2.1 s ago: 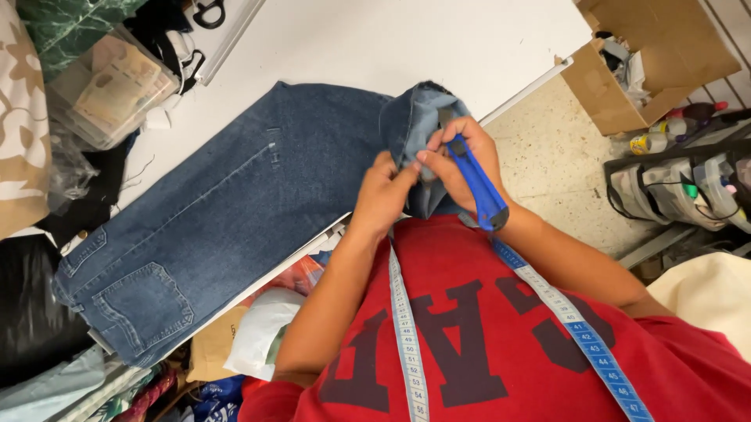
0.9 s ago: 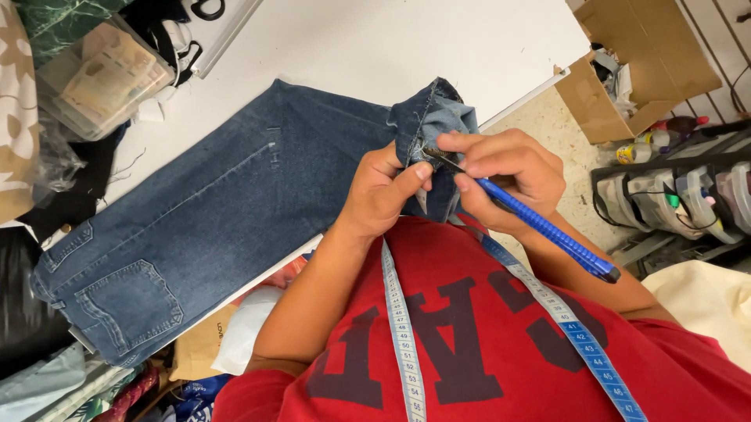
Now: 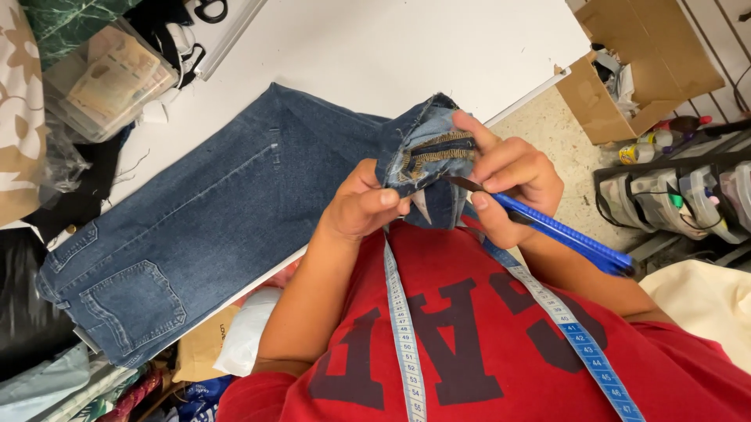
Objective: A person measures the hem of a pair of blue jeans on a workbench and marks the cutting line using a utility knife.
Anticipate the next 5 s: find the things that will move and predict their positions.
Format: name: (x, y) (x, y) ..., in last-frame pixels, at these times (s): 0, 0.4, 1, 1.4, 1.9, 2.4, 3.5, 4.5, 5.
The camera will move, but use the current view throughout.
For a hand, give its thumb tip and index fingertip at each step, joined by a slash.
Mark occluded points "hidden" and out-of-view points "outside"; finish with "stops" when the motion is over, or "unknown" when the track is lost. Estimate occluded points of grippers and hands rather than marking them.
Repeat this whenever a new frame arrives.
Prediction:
blue jeans: (258, 193) (256, 193) (258, 198) (256, 202) (257, 206) (257, 206) (260, 201) (274, 193) (273, 191)
blue utility knife: (547, 227) (520, 223) (544, 180) (485, 230) (492, 209) (543, 172) (545, 224) (526, 231) (479, 190)
left hand: (399, 196)/(406, 210) (392, 202)/(401, 210) (364, 178)/(363, 192) (389, 197)/(390, 219) (423, 202)/(435, 220) (414, 166)/(418, 181) (430, 192)/(428, 198) (415, 204)/(418, 193) (403, 157)/(410, 160)
right hand: (473, 194)/(488, 186) (452, 188)/(469, 183) (492, 152)/(459, 152) (437, 196)/(447, 177) (435, 197)/(460, 161) (468, 150)/(461, 131) (479, 191)/(492, 187) (471, 192)/(489, 190) (424, 151)/(457, 128)

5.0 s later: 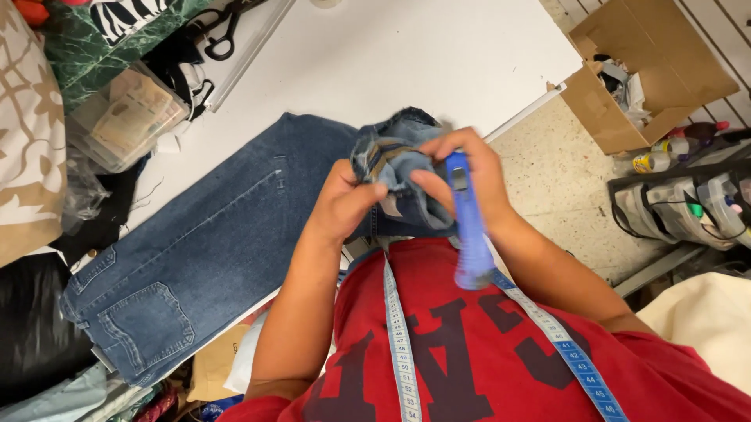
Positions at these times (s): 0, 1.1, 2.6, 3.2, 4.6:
blue jeans: (268, 218) (261, 222) (258, 225) (261, 226) (253, 229)
blue utility knife: (466, 211) (520, 259) (535, 240) (468, 216) (506, 260)
left hand: (388, 182)/(395, 185) (388, 179)/(401, 200) (395, 219)/(398, 236) (408, 173)/(416, 212) (415, 194)/(423, 220)
right hand: (412, 175)/(442, 153) (437, 229)/(416, 216) (516, 185)/(505, 169) (410, 179)/(429, 171) (443, 211)/(455, 206)

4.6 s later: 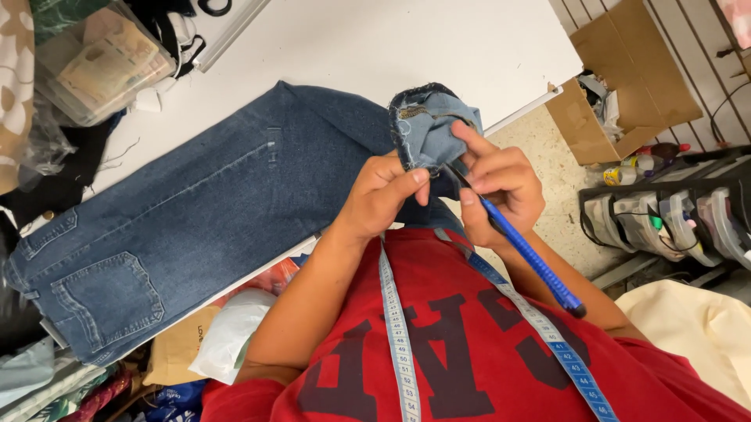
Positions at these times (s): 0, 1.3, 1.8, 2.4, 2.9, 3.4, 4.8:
blue utility knife: (519, 243) (520, 197) (466, 187) (512, 228) (506, 218) (535, 234) (534, 213)
left hand: (428, 172)/(432, 200) (401, 179)/(402, 198) (411, 148)/(414, 175) (422, 139)/(430, 167) (426, 152)/(432, 178) (427, 174)/(428, 197) (413, 187)/(406, 210)
right hand: (459, 189)/(470, 187) (463, 146)/(475, 139) (425, 145)/(441, 132) (457, 175)/(447, 155) (452, 177)/(466, 167) (478, 192)/(488, 185) (463, 174)/(478, 168)

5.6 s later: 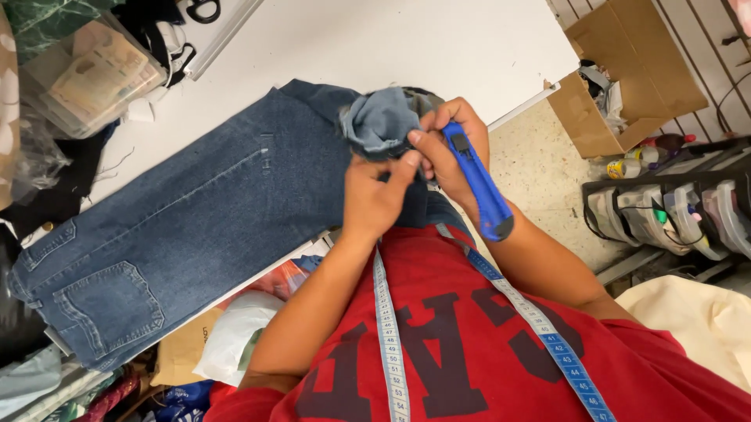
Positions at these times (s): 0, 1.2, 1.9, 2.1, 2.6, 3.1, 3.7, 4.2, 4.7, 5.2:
blue jeans: (250, 198) (246, 195) (248, 192) (247, 195) (246, 194) (247, 199) (247, 202) (267, 190) (297, 172) (296, 175)
blue utility knife: (476, 176) (509, 224) (530, 237) (544, 227) (512, 228) (539, 172) (526, 64) (514, 119) (556, 48) (569, 61)
left hand: (424, 150)/(420, 178) (427, 162)/(433, 192) (421, 192)/(416, 218) (411, 203)/(410, 228) (412, 203)/(415, 228) (419, 152)/(416, 182) (384, 158)/(378, 155) (484, 84)/(454, 123) (458, 51)/(478, 89) (456, 72)/(468, 97)
right hand: (413, 131)/(440, 126) (444, 180)/(461, 173) (452, 194)/(468, 193) (475, 202)/(492, 197) (440, 194)/(454, 192) (468, 119)/(485, 120) (471, 46)/(495, 45) (463, 90)/(479, 75) (490, 41)/(509, 16) (503, 38)/(511, 19)

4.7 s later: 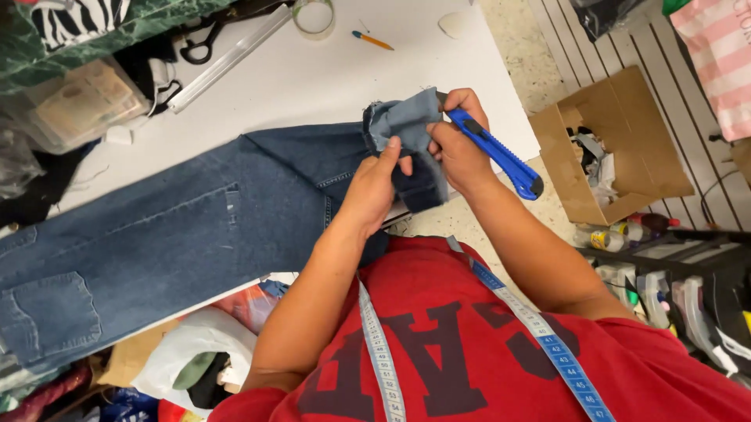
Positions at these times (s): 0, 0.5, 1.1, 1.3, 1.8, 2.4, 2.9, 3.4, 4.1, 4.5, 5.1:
blue utility knife: (490, 147) (492, 165) (487, 216) (487, 204) (502, 198) (509, 156) (485, 172) (501, 225) (488, 225) (492, 222) (490, 214)
left hand: (390, 140)/(410, 175) (392, 155)/(404, 178) (408, 157)/(424, 170) (408, 159)/(423, 171) (403, 186)/(410, 200) (380, 171)/(386, 179) (398, 160)/(410, 182) (396, 174)/(397, 189) (391, 187)/(389, 208) (391, 188)/(389, 207) (383, 198)/(389, 213)
right hand: (434, 129)/(450, 112) (436, 134)/(443, 120) (430, 174)/(444, 168) (424, 167)/(437, 163) (440, 164)/(455, 159) (438, 117)/(461, 109) (427, 135)/(451, 123) (426, 186)/(412, 181) (417, 186)/(427, 188) (417, 185)/(428, 186) (426, 189)/(441, 185)

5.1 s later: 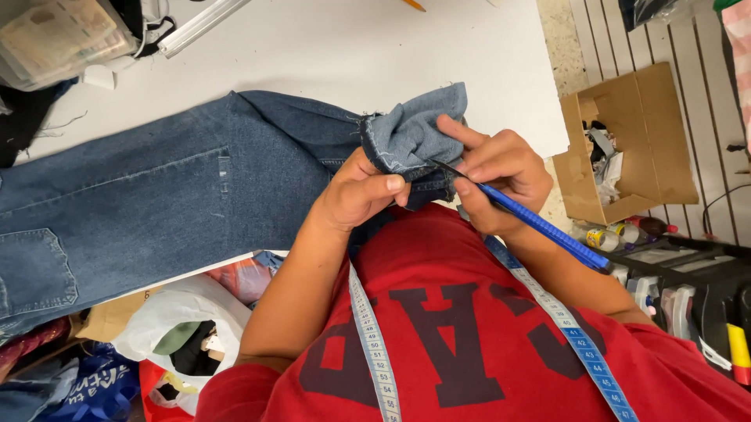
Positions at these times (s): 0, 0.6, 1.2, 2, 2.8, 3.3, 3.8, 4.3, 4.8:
blue utility knife: (528, 218) (532, 176) (499, 163) (504, 209) (514, 211) (523, 194) (496, 189) (515, 240) (510, 225)
left hand: (404, 185)/(407, 202) (408, 177)/(402, 191) (383, 142)/(397, 171) (413, 155)/(415, 171) (410, 182)/(411, 183) (393, 176)/(390, 183) (405, 148)/(404, 177) (409, 165)/(428, 178) (416, 175)/(421, 191)
right hand: (457, 181)/(475, 178) (444, 144)/(465, 125) (430, 115)/(455, 114) (435, 162)/(446, 157) (443, 176)/(457, 170) (478, 146)/(495, 132) (422, 134)/(458, 135) (443, 189)/(442, 176) (433, 179)/(448, 177)

